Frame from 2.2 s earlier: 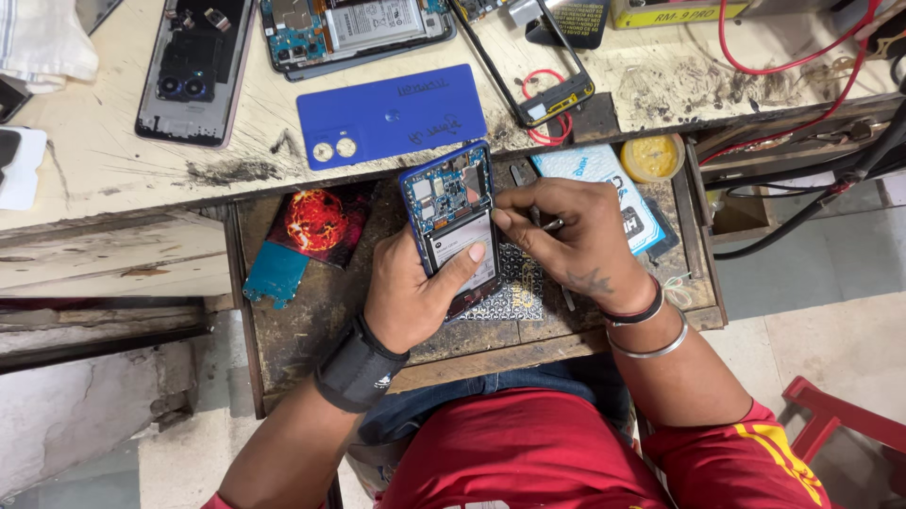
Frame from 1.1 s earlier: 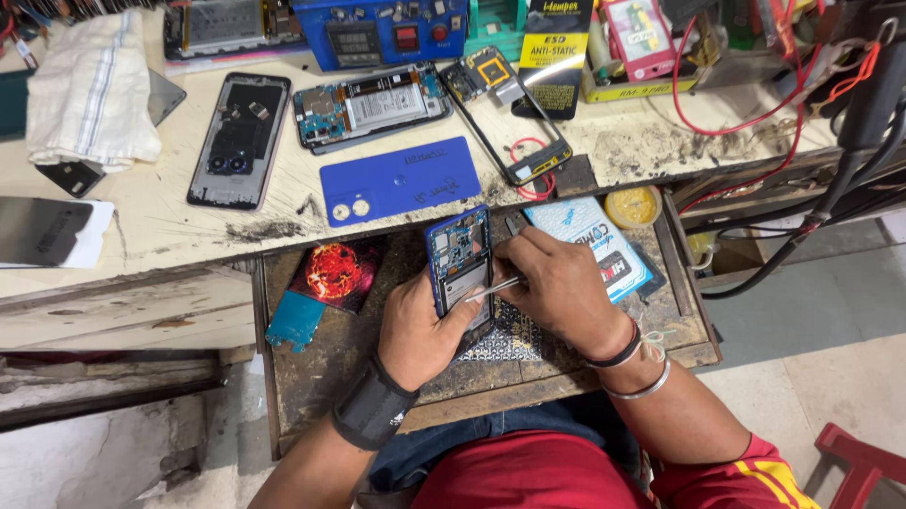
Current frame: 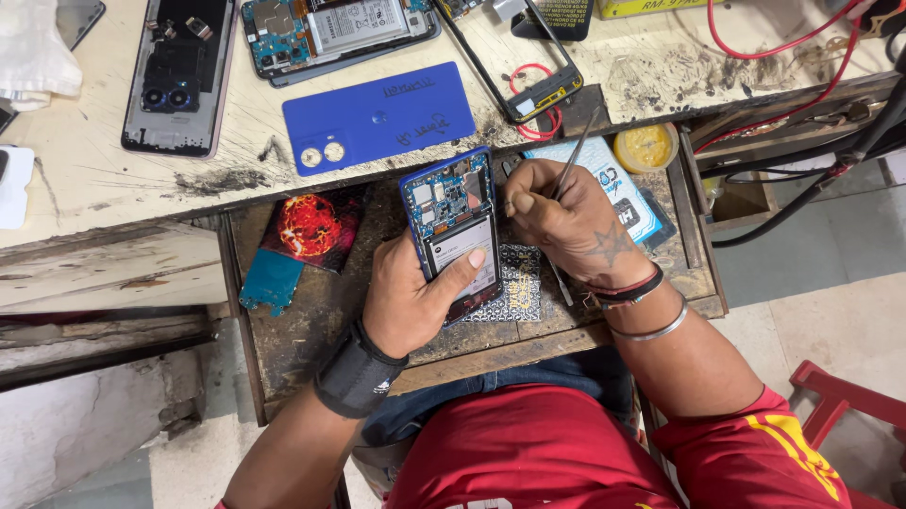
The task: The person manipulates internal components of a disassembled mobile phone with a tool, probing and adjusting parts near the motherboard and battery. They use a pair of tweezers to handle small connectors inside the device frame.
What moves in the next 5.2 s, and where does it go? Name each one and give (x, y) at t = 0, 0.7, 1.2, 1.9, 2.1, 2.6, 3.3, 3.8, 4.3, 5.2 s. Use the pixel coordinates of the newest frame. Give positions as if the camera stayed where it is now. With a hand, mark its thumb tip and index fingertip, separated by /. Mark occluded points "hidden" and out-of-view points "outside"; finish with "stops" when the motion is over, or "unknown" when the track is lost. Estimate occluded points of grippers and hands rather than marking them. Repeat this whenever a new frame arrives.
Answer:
opened blue phone with exposed board and battery: (453, 235) (456, 236) (457, 237) (445, 237) (434, 233) (437, 237) (442, 235) stops
metal tweezers: (569, 167) (585, 150) (597, 152) (577, 170) (572, 174) (539, 194) (525, 207) (519, 215) (490, 251) (494, 249)
left hand: (478, 252)/(470, 206) (480, 253)/(472, 208) (481, 256)/(473, 212) (472, 252)/(464, 205) (461, 248)/(452, 199) (459, 245)/(451, 201) (465, 242)/(451, 197) (470, 243)/(455, 198) stops
right hand: (520, 199)/(518, 207) (541, 185)/(533, 202) (564, 175)/(554, 197) (569, 164)/(561, 184) (524, 199)/(510, 188) (493, 202)/(504, 202) (498, 217)/(494, 199) (498, 218)/(488, 207) (489, 236)/(497, 217) (485, 238)/(506, 221)

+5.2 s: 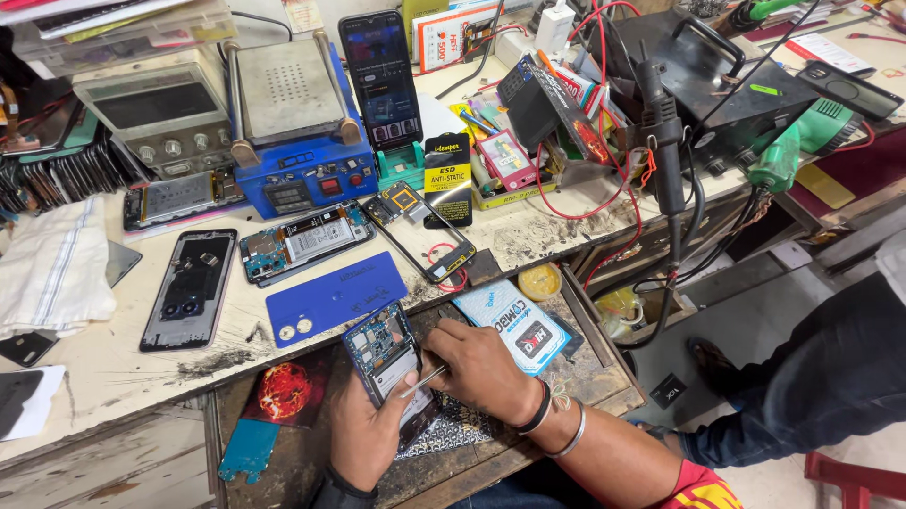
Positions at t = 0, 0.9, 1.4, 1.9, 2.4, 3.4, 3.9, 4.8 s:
opened blue phone with exposed board and battery: (389, 372) (385, 371) (383, 375) (373, 371) (366, 371) (393, 379) (371, 373) (418, 386)
metal tweezers: (430, 376) (447, 374) (478, 350) (475, 329) (444, 339) (455, 372) (478, 346) (495, 322)
left hand: (413, 375)/(394, 343) (406, 374)/(390, 339) (405, 381)/(391, 347) (394, 376)/(379, 348) (389, 377)/(370, 343) (414, 383)/(398, 350) (393, 377)/(373, 342) (430, 398)/(427, 362)
right hand: (422, 369)/(434, 352) (421, 359)/(429, 352) (436, 358)/(440, 361) (439, 355)/(448, 364) (441, 355)/(436, 344) (413, 363)/(423, 350) (443, 341)/(447, 345) (445, 327)/(443, 320)

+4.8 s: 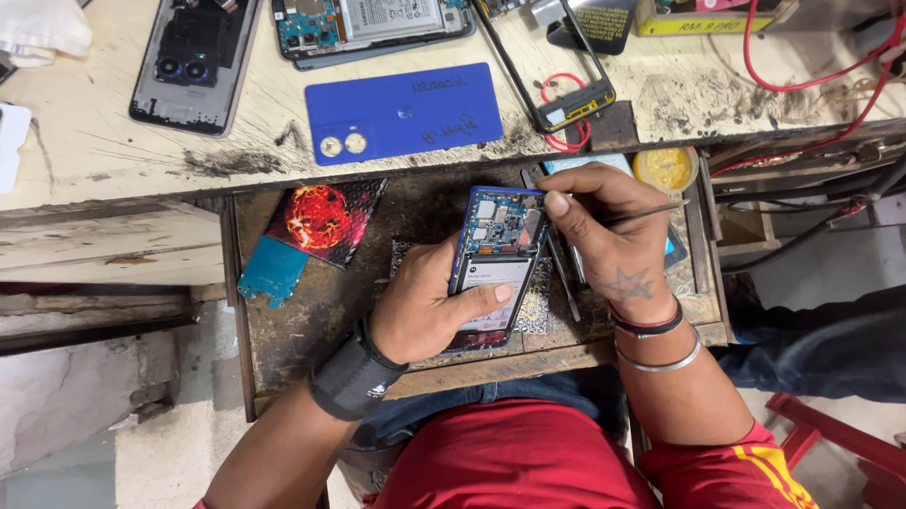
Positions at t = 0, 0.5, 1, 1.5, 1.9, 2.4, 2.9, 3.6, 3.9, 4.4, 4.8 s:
opened blue phone with exposed board and battery: (494, 267) (493, 263) (490, 267) (491, 266) (486, 273) (489, 286) (492, 287) (495, 278) (496, 278) (489, 284) (487, 285)
metal tweezers: (630, 215) (686, 205) (635, 222) (628, 220) (625, 219) (629, 225) (628, 225) (620, 213) (620, 211) (619, 208) (632, 216)
left hand: (508, 288)/(513, 239) (507, 286)/(510, 234) (506, 286)/(510, 234) (508, 284)/(510, 234) (503, 285)/(509, 234) (505, 294)/(516, 246) (507, 293)/(514, 262) (509, 294)/(519, 243) (512, 295)/(519, 243) (506, 294)/(515, 256) (501, 298)/(514, 254)
right hand: (552, 200)/(551, 188) (728, 186)/(640, 183) (563, 213)/(581, 200) (560, 215)/(570, 203) (557, 211)/(561, 201) (562, 222)/(562, 213) (560, 223)/(558, 210) (549, 212)/(556, 205) (548, 213)/(557, 201) (553, 211)/(554, 202) (554, 220)/(560, 207)

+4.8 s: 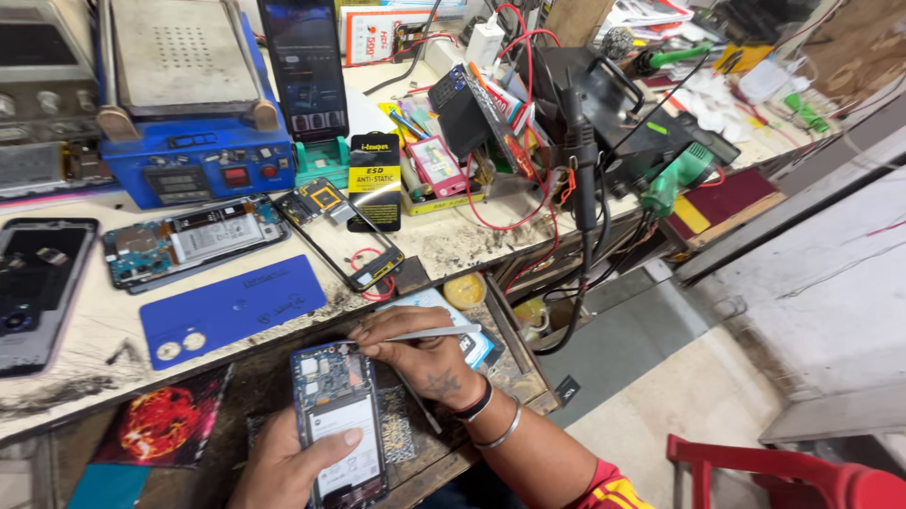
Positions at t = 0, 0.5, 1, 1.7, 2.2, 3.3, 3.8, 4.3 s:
opened blue phone with exposed board and battery: (338, 427) (343, 431) (342, 438) (331, 423) (319, 417) (317, 413) (320, 412) (312, 419)
metal tweezers: (415, 334) (415, 336) (414, 334) (401, 333) (386, 327) (362, 333) (356, 333) (361, 342)
left hand: (352, 434)/(356, 392) (356, 436)/(363, 417) (358, 438)/(361, 413) (346, 435)/(347, 391) (333, 426)/(332, 382) (330, 413)/(325, 383) (335, 417)/(272, 339) (314, 412)/(271, 346)
right hand: (364, 353)/(365, 343) (364, 355)/(362, 346) (365, 355)/(361, 344) (374, 353)/(368, 328) (401, 341)/(391, 326) (376, 346)/(361, 327) (371, 343)/(353, 325) (369, 346)/(352, 334)

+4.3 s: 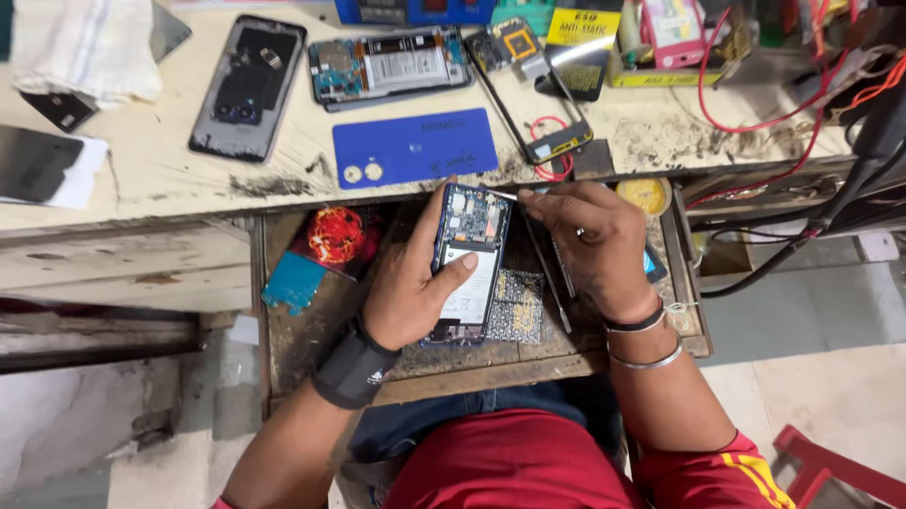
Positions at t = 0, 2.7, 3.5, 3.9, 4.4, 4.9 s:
opened blue phone with exposed board and battery: (467, 264) (508, 231) (476, 279) (492, 278) (509, 281) (514, 283)
metal tweezers: (535, 204) hidden (515, 195) (532, 197) (550, 191) (547, 191)
left hand: (470, 259)/(445, 179) (503, 249)/(493, 185) (461, 243)/(466, 208) (471, 249)/(470, 239) (477, 256)/(474, 250) (479, 254)/(475, 254)
right hand: (541, 211)/(529, 192) (531, 183)/(527, 166) (529, 213)/(533, 240) (536, 212)/(534, 237) (547, 206)/(558, 235) (546, 207)/(558, 232)

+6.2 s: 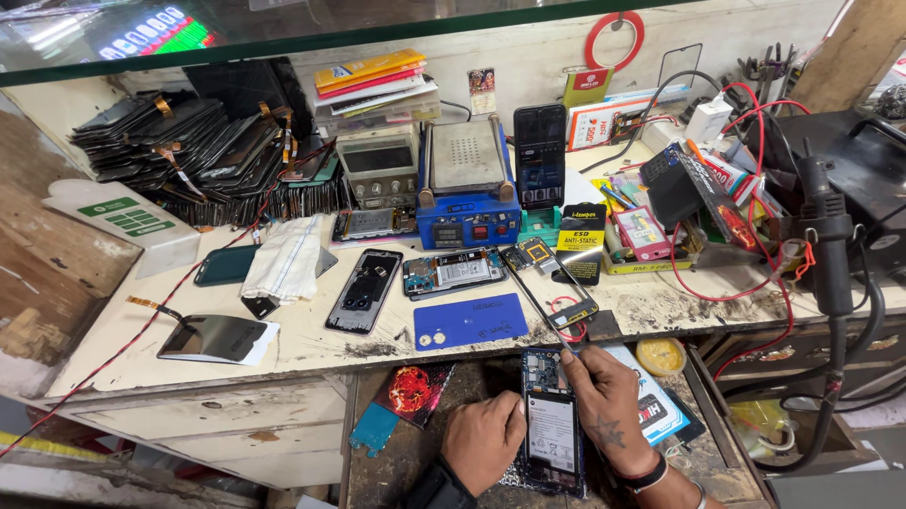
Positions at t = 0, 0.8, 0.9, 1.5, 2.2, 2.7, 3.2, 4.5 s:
opened blue phone with exposed board and battery: (552, 418) (555, 416) (555, 416) (554, 416) (553, 414) (541, 415) (529, 405) (520, 401)
metal tweezers: (566, 346) (571, 342) (570, 340) (573, 344) (573, 340) (575, 342) (680, 369) hidden
left hand: (521, 408)/(514, 412) (525, 400)/(523, 403) (525, 400)/(523, 404) (522, 401)/(520, 406) (522, 400)/(520, 404) (523, 394)/(528, 406) (506, 388)/(514, 397) (496, 383)/(507, 394)
right hand: (567, 354)/(579, 378) (571, 350)/(580, 375) (571, 349)/(583, 375) (573, 349)/(586, 375) (573, 348)/(580, 375) (581, 349)/(578, 376) (741, 394)/(746, 354) (722, 390)/(708, 377)

